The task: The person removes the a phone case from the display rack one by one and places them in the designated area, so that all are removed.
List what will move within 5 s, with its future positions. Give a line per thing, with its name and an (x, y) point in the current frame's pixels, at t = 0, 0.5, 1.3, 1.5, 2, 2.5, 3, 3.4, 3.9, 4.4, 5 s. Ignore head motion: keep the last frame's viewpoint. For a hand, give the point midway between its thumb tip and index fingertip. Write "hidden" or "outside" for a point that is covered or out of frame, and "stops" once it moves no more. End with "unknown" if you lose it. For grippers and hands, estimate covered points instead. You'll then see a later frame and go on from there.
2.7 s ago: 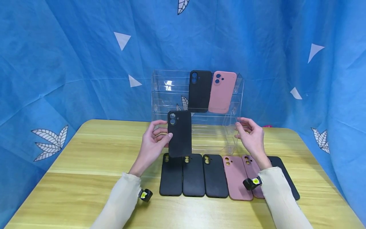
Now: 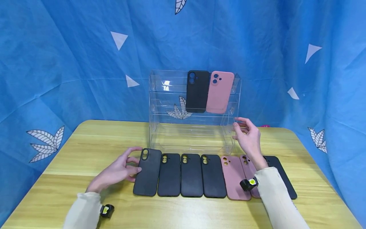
left hand: (144, 157) (144, 161) (143, 158) (143, 153) (153, 142) (165, 128) (175, 115) (179, 103) (183, 95) (187, 91) (189, 89)

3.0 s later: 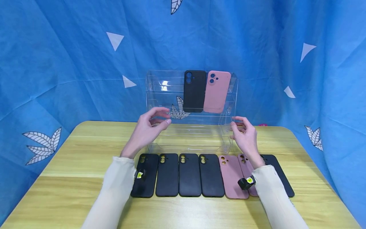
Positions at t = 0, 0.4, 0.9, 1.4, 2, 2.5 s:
left hand: (172, 115) (176, 103) (180, 95) (184, 90) stops

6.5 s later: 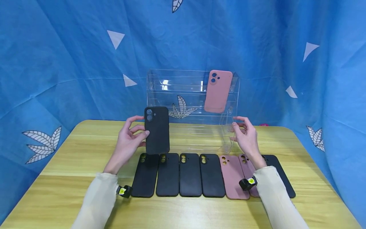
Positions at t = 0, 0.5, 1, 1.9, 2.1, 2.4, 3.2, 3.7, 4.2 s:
black phone case: (157, 130) (145, 141) (134, 149) (120, 167) (123, 170) stops
left hand: (148, 124) (137, 133) (127, 139) (117, 153) (120, 156) (121, 158) (122, 163) (127, 148) (140, 136)

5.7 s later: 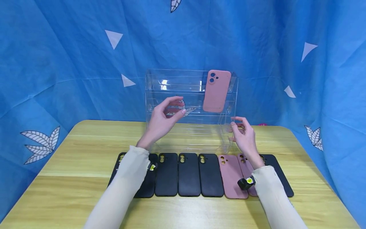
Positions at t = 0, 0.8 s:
left hand: (186, 105) (200, 89)

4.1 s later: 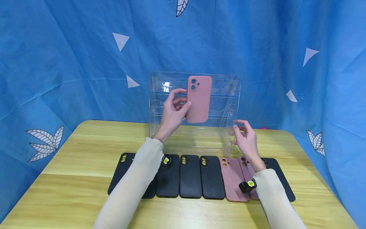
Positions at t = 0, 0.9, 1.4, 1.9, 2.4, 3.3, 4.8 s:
pink phone case: (198, 99) (179, 110) (167, 115) (156, 123) (144, 132) (123, 152) (101, 170)
left hand: (190, 97) (169, 108) (158, 112) (146, 119) (136, 127) (117, 146) (97, 161)

